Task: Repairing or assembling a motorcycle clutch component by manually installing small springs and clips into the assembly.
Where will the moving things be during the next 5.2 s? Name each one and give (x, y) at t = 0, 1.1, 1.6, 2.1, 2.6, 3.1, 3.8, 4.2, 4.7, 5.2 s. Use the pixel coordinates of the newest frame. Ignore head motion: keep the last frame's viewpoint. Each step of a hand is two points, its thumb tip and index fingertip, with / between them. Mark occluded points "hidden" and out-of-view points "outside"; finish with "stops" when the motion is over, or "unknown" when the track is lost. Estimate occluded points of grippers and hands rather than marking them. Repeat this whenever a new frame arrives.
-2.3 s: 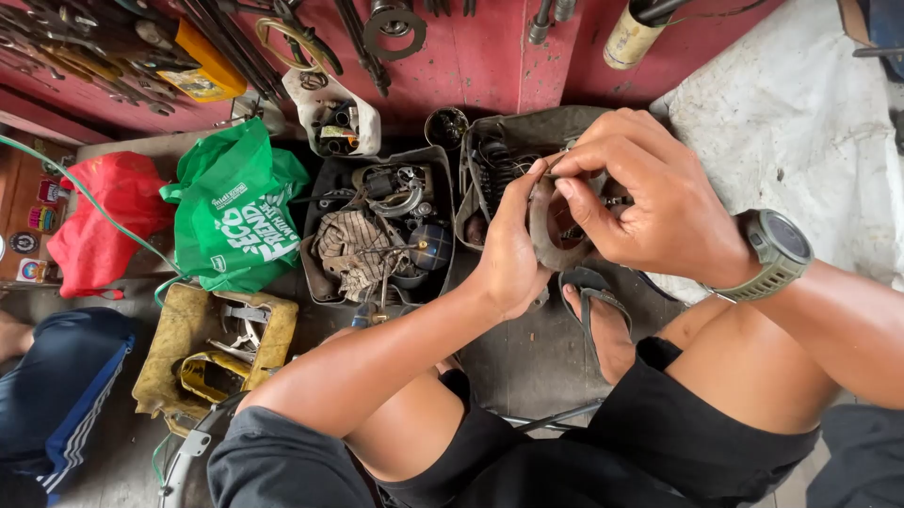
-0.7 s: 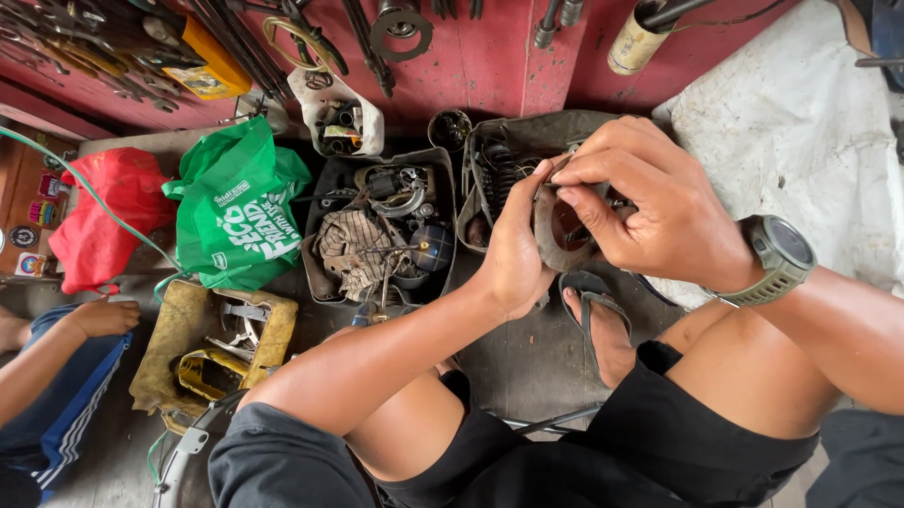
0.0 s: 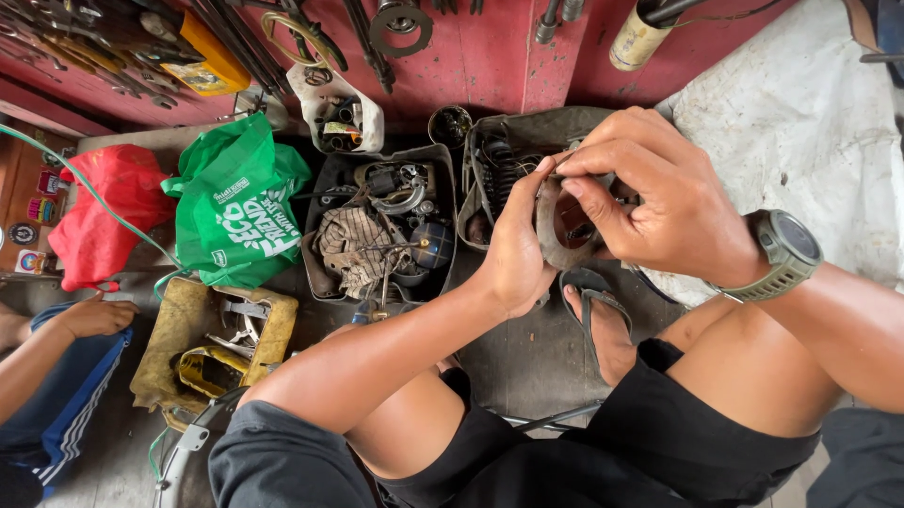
round metal clutch housing: (575, 217) (575, 218) (575, 215) (574, 211) (576, 227) (553, 230) (569, 215) stops
small thin metal clip: (554, 175) (553, 178) (556, 174) (555, 166) (556, 177) (538, 194) hidden hidden hidden hidden
left hand: (548, 160)/(603, 158) (550, 160)/(599, 161) (549, 160)/(598, 156) (547, 155)/(602, 159) (550, 167)/(614, 174) (519, 176)/(561, 182) (538, 157)/(591, 173) stops
right hand: (571, 173)/(568, 173) (569, 179)/(566, 176) (572, 172)/(564, 168) (574, 163)/(567, 159) (576, 177)/(573, 171) (550, 196)/(547, 188) (569, 172)/(566, 161) stops

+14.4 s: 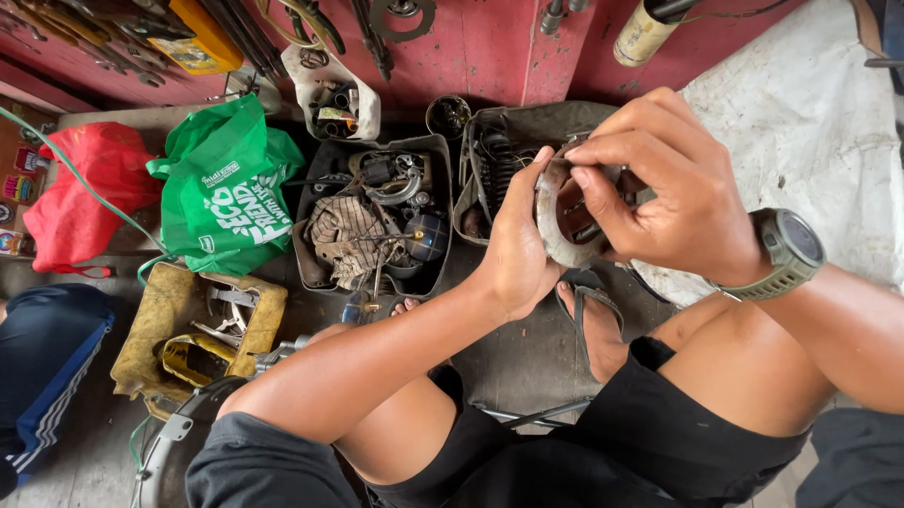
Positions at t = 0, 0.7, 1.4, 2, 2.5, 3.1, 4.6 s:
left hand: (546, 150)/(607, 165) (550, 152)/(606, 166) (553, 153)/(606, 169) (557, 153)/(608, 175) (557, 151)/(603, 179) (557, 149)/(609, 173) (564, 154)/(620, 187)
right hand: (579, 159)/(577, 160) (581, 158)/(580, 161) (583, 161)/(582, 163) (589, 158)/(590, 162) (588, 162)/(586, 163) (592, 146)/(593, 149) (571, 169)/(581, 175)

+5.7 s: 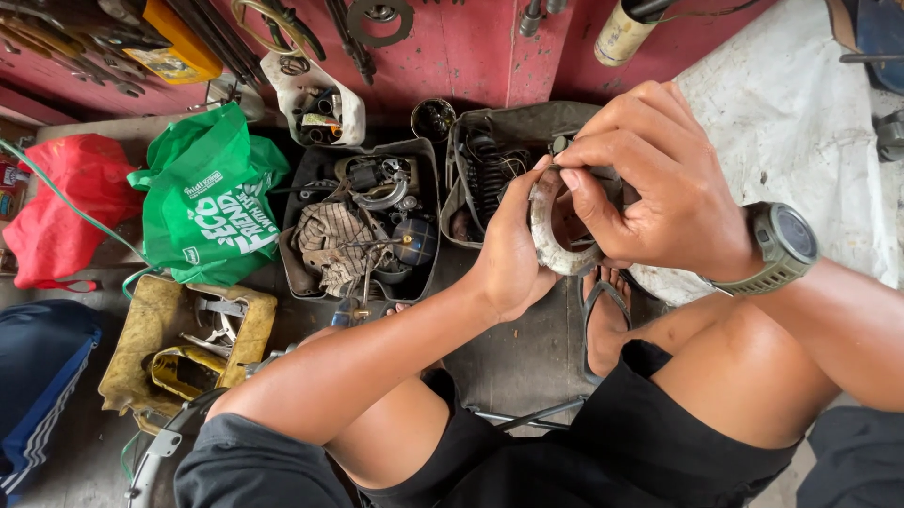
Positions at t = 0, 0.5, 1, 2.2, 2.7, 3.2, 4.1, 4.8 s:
small thin metal clip: (555, 167) (548, 161) (537, 185) stops
left hand: (549, 158)/(580, 196) (538, 155)/(583, 187) (536, 157)/(566, 188) (537, 157)/(560, 201) (538, 159)/(576, 189) (538, 158)/(559, 195) stops
right hand: (569, 162)/(569, 163) (564, 155)/(562, 159) (556, 170)/(553, 184) (553, 172)/(553, 187) (551, 180)/(551, 194) (553, 176)/(555, 188) stops

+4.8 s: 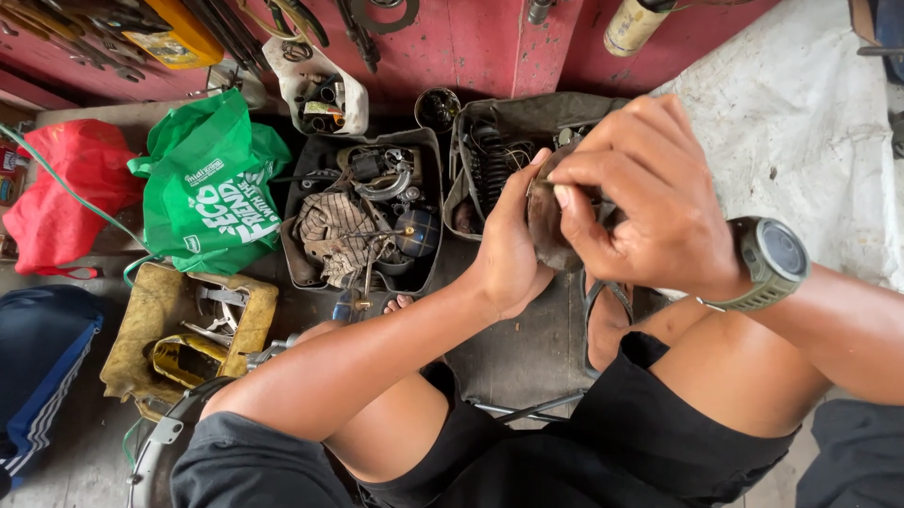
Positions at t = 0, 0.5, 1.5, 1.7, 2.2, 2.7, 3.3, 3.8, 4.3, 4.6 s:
round metal clutch housing: (564, 212) (562, 215) (563, 219) (571, 220) (582, 221) (586, 229) (562, 214) stops
small thin metal clip: (544, 182) (545, 184) (541, 194) (560, 162) (588, 134) (594, 116) (537, 191) (543, 180) (543, 178) (544, 171)
left hand: (546, 152)/(574, 189) (545, 157)/(575, 202) (549, 154)/(588, 190) (553, 156)/(588, 196) (558, 162)/(626, 159) (566, 166)/(643, 183) (545, 149)/(600, 173) (542, 151)/(579, 176) stops
right hand: (561, 176)/(564, 180) (561, 179)/(564, 183) (558, 186)/(560, 195) (577, 155)/(576, 162) (606, 126)/(608, 131) (612, 111)/(614, 113) (556, 189)/(554, 190) (560, 177)/(558, 178) (560, 173)/(558, 177) (563, 165)/(560, 171)

